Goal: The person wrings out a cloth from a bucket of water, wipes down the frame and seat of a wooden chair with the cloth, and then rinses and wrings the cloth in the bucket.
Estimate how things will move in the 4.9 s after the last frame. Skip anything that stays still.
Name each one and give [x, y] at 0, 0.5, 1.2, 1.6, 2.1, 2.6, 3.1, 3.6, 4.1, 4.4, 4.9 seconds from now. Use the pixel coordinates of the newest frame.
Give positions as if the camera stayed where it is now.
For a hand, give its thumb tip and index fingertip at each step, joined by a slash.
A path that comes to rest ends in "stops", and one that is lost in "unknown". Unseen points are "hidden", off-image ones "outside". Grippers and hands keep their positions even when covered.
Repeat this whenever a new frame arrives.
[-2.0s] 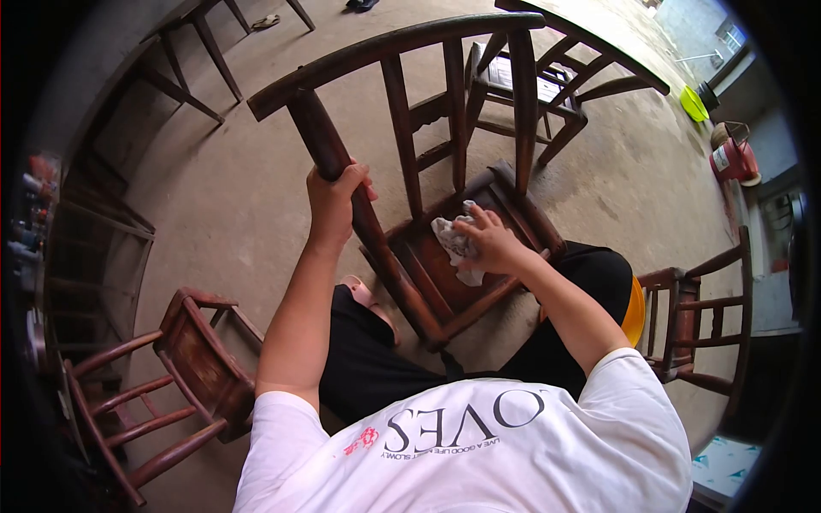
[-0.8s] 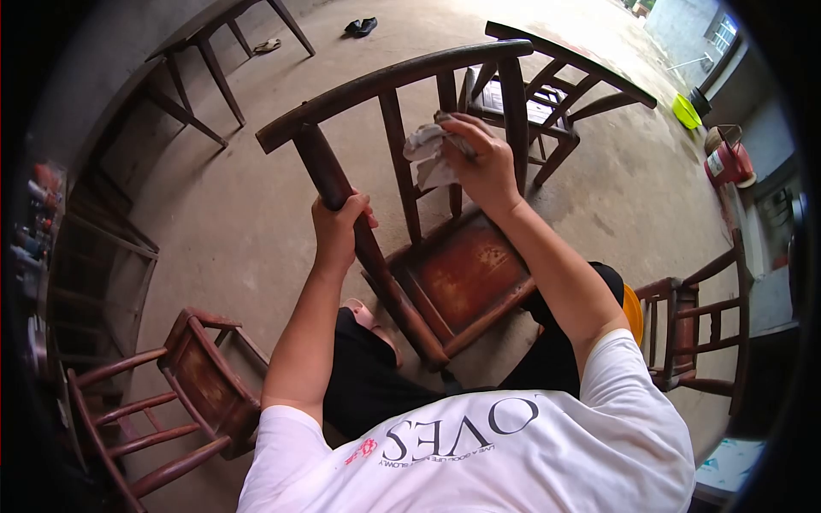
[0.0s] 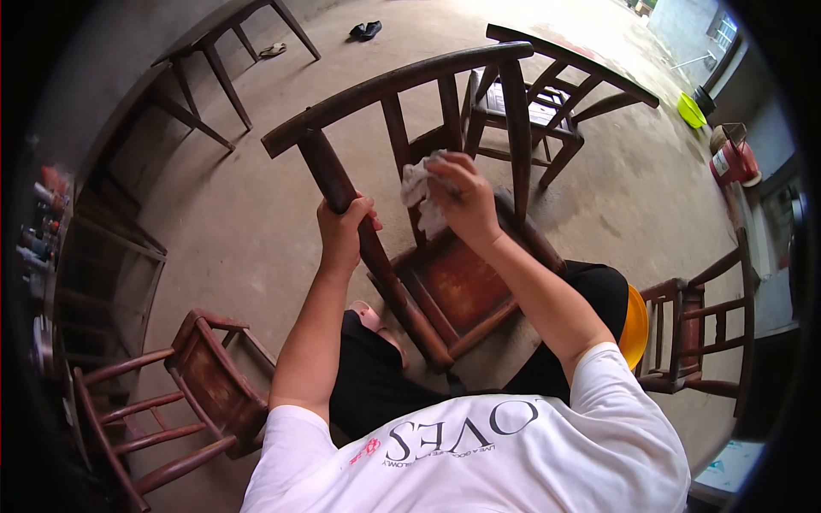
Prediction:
white cleaning cloth: [423, 192] [383, 187] [294, 116] [449, 63] [501, 80] [517, 213] [514, 86] [529, 168] [636, 265] [605, 330] [585, 344]
left hand: [366, 200]/[363, 199] [369, 197]/[365, 197] [367, 199]/[362, 198] [367, 198]/[363, 197] [365, 199]/[364, 198] [367, 199]/[364, 200] [370, 186]/[354, 186] [356, 190]/[345, 184] [327, 178]/[312, 174] [320, 170]/[270, 173] [636, 281]/[643, 276]
right hand: [434, 184]/[432, 169] [399, 194]/[397, 186] [291, 125]/[303, 106] [450, 44]/[462, 41] [496, 80]/[527, 79] [516, 212]/[533, 209] [495, 92]/[518, 86] [518, 166]/[531, 153] [647, 252]/[636, 252] [613, 326]/[613, 322] [588, 333]/[588, 330]

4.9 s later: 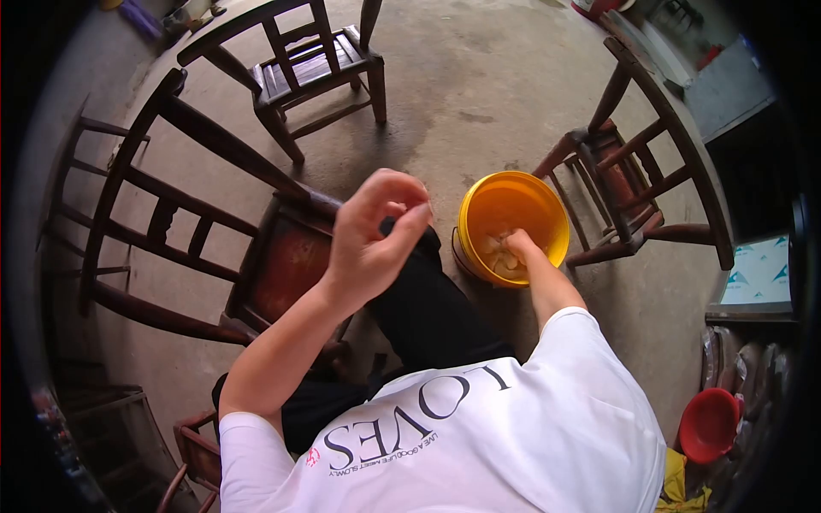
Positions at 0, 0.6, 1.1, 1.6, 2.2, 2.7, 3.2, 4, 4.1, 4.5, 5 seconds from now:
white cleaning cloth: [502, 254] [507, 256] [508, 246] [521, 231] [509, 236] [501, 222] [519, 223] [531, 235] [529, 228] [534, 220] [520, 227]
left hand: [420, 209]/[424, 197] [502, 206]/[502, 209] [486, 210]/[501, 220] [507, 215]/[516, 220] [487, 217]/[491, 226] [494, 196]/[509, 202] [509, 210]/[484, 188] [518, 226]/[509, 220] [506, 212]/[497, 204] [504, 206]/[500, 192] [499, 201]/[481, 189]
right hand: [496, 242]/[498, 237] [507, 251]/[510, 241] [509, 218]/[507, 227] [521, 206]/[526, 214] [518, 215]/[512, 218] [499, 205]/[503, 215] [529, 217]/[539, 219] [534, 199]/[529, 210] [535, 203]/[536, 214] [562, 224]/[557, 222] [553, 200]/[549, 195]

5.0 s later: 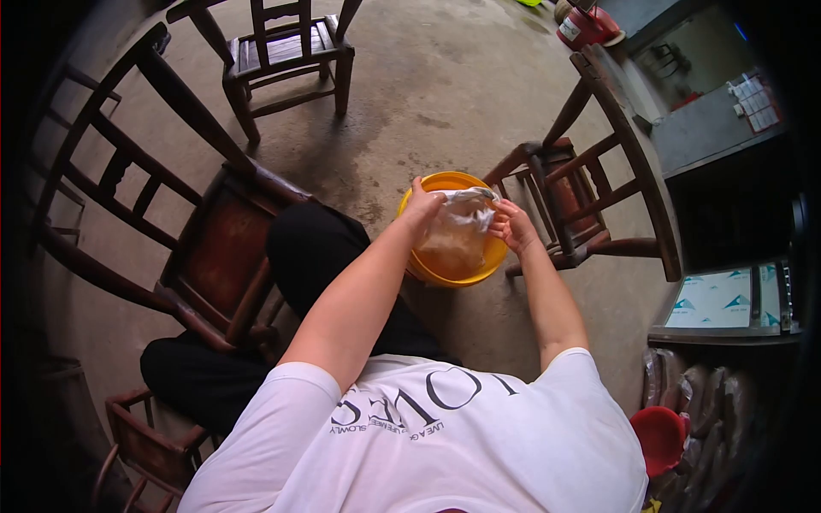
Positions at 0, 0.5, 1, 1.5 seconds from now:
white cleaning cloth: [459, 226] [446, 241] [462, 223] [463, 215]
left hand: [440, 197]/[425, 184] [442, 204]/[440, 202] [446, 210]/[451, 202] [449, 190]/[453, 205]
right hand: [496, 203]/[494, 199] [467, 222]/[471, 223] [489, 197]/[483, 195] [490, 187]/[481, 192]

